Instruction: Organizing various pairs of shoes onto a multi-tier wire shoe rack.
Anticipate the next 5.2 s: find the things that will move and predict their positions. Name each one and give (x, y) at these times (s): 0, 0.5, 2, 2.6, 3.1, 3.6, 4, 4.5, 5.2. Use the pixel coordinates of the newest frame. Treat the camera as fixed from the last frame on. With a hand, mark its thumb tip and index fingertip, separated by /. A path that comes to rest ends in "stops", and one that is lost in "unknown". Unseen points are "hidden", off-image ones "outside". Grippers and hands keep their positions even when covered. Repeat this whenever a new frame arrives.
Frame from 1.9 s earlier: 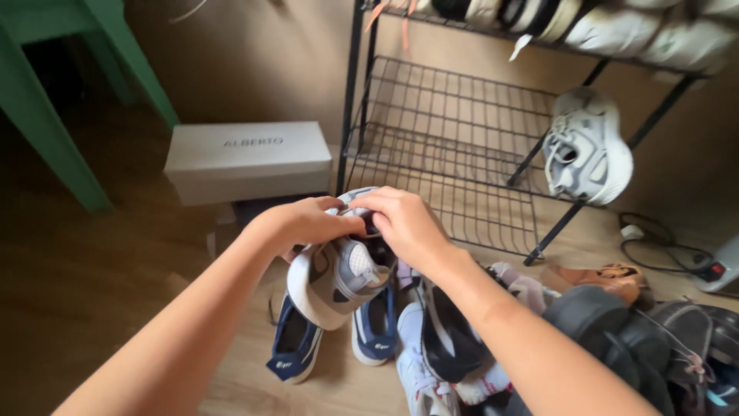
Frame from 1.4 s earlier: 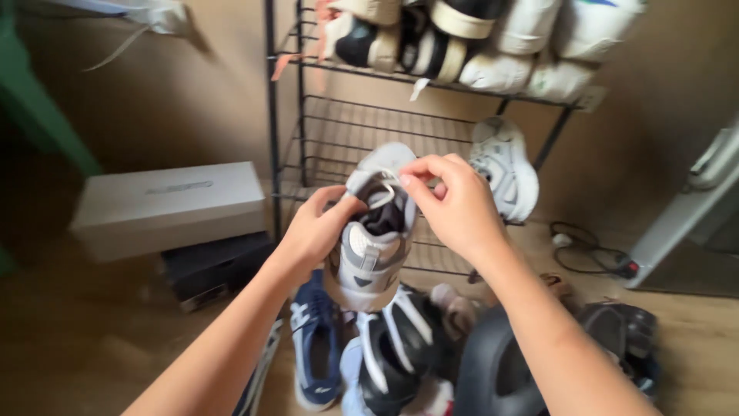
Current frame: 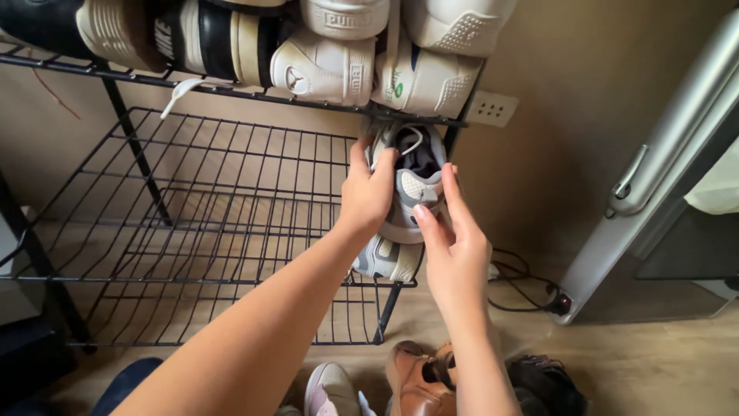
tan leather shoe: (448, 361) (448, 361) (491, 357) (524, 351) (585, 336) (674, 272) hidden (1, 182) (220, 247)
left hand: (391, 150)/(368, 137) (399, 165)/(372, 157) (484, 386)/(467, 364) (514, 368)/(509, 338) (594, 326)/(573, 300) (591, 296)/(532, 232) unknown
right hand: (419, 211)/(449, 167) (418, 217)/(447, 172) (494, 406)/(485, 365) (535, 388)/(531, 339) (566, 360)/(597, 294) (456, 334)/(695, 257) unknown

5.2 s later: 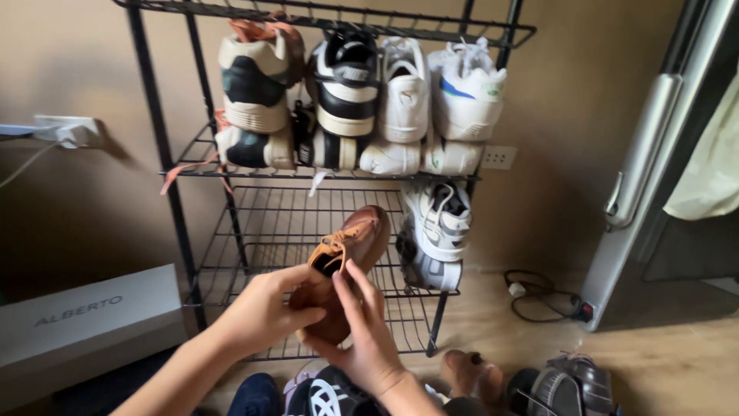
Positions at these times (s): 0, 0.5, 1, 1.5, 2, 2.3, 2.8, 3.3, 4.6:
tan leather shoe: (341, 268) (380, 234) (382, 234) (387, 240) (393, 237) (398, 251) stops
tan leather shoe: (471, 377) (471, 377) (471, 377) (471, 377) (471, 377) (471, 377) (471, 377) (491, 406) (391, 317)
left hand: (319, 316)/(323, 293) (394, 271)/(394, 253) (398, 264)/(404, 248) (408, 274)/(402, 229) (437, 276)/(423, 235) (493, 287)/(484, 252) (519, 350)/(509, 310) (514, 408)/(501, 373) (390, 302)/(388, 269)
right hand: (307, 340)/(340, 270) (395, 294)/(408, 246) (399, 283)/(412, 247) (404, 285)/(416, 253) (428, 282)/(422, 263) (486, 296)/(472, 272) (539, 339)/(535, 327) (523, 390)/(512, 380) (389, 260)/(384, 267)

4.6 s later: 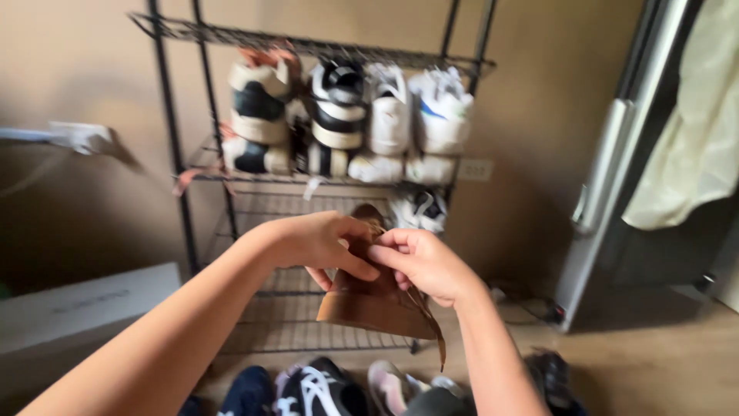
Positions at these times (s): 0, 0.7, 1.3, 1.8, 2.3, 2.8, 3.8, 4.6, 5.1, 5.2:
tan leather shoe: (375, 295) (281, 260) (373, 217) (381, 218) (376, 224) (375, 225) (371, 216) stops
left hand: (374, 277)/(373, 258) (291, 259)/(288, 226) (375, 234)/(376, 218) (389, 222)/(389, 212) (391, 233)/(357, 194) (393, 236)/(357, 204) (327, 251)/(304, 243) (387, 279)/(371, 268) (543, 354)/(502, 322) (554, 363)/(512, 331)
right hand: (374, 252)/(371, 258) (290, 242)/(292, 226) (387, 255)/(386, 245) (392, 253)/(391, 235) (391, 252)/(392, 236) (393, 250)/(394, 236) (346, 254)/(343, 248) (434, 290)/(430, 282) (556, 335)/(550, 329) (563, 337)/(560, 331)

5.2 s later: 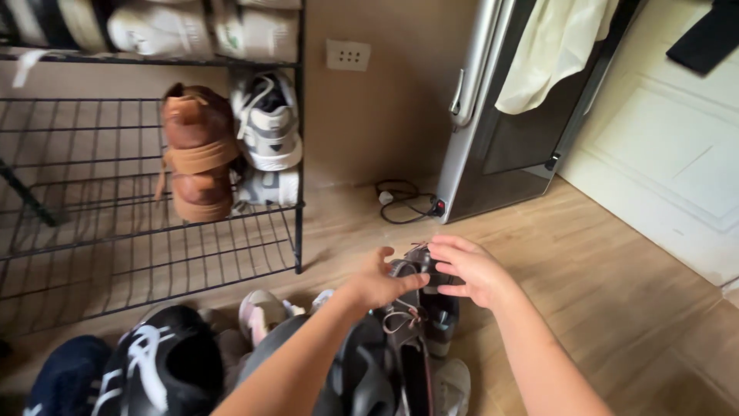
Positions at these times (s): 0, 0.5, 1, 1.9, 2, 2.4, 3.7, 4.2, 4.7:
dark brown boat shoe: (434, 289) (430, 261) (419, 260) (440, 239) (443, 227) (444, 194) (84, 218) (124, 173) (140, 168)
left hand: (426, 280)/(387, 251) (432, 260)/(423, 237) (420, 283)/(403, 275) (448, 261)/(427, 235) (452, 250)/(420, 225) (442, 210)/(411, 200) (55, 234)/(70, 244) (87, 196)/(86, 190) (109, 191)/(92, 183)
right hand: (435, 249)/(434, 240) (437, 273)/(435, 250) (406, 285)/(417, 260) (430, 265)/(445, 250) (433, 258)/(449, 241) (423, 240)/(450, 218) (105, 299)/(89, 257) (97, 227)/(92, 192) (115, 217)/(110, 184)

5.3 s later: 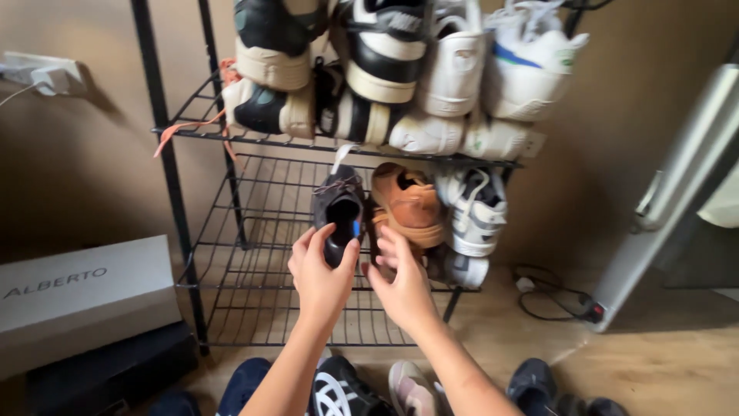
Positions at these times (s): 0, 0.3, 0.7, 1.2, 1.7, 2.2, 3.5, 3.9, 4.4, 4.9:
dark brown boat shoe: (339, 214) (311, 259) stops
dark brown boat shoe: outside outside outside outside outside outside (343, 334) (279, 309) (307, 206) (319, 193)
left hand: (356, 244)/(328, 224) (440, 252)/(417, 228) (561, 328)/(529, 296) outside outside outside/(593, 395) (297, 269)/(272, 268) (232, 255)/(209, 270) (286, 227)/(304, 226) (309, 237)/(302, 218)
right hand: (367, 269)/(384, 227) (442, 263)/(450, 233) (587, 330)/(592, 304) outside outside outside/(657, 415) (321, 380)/(362, 264) outside/(276, 328) (292, 254)/(322, 242) (302, 223)/(335, 218)

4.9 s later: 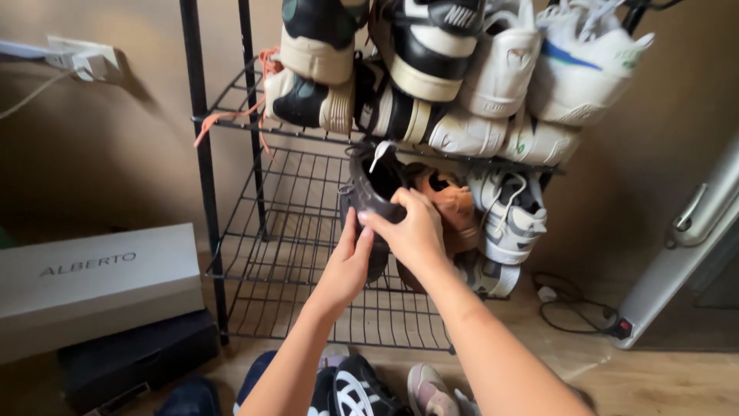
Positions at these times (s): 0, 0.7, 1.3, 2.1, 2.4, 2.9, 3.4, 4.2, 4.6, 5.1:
dark brown boat shoe: (378, 187) (383, 188) (377, 211) stops
navy sneaker with white stripes: (188, 399) (188, 399) (188, 399) (188, 399) outside outside outside outside (258, 348) (281, 263)
left hand: (367, 232)/(355, 212) (379, 222)/(350, 208) (396, 273)/(353, 246) outside/(229, 375) outside/(193, 406) outside outside outside/(194, 374) (274, 328)/(256, 263) (276, 249)/(271, 213)
right hand: (364, 217)/(396, 213) (382, 210)/(392, 192) (408, 258)/(409, 240) outside outside outside outside outside/(249, 368) (300, 337)/(306, 285) (293, 284)/(308, 256)

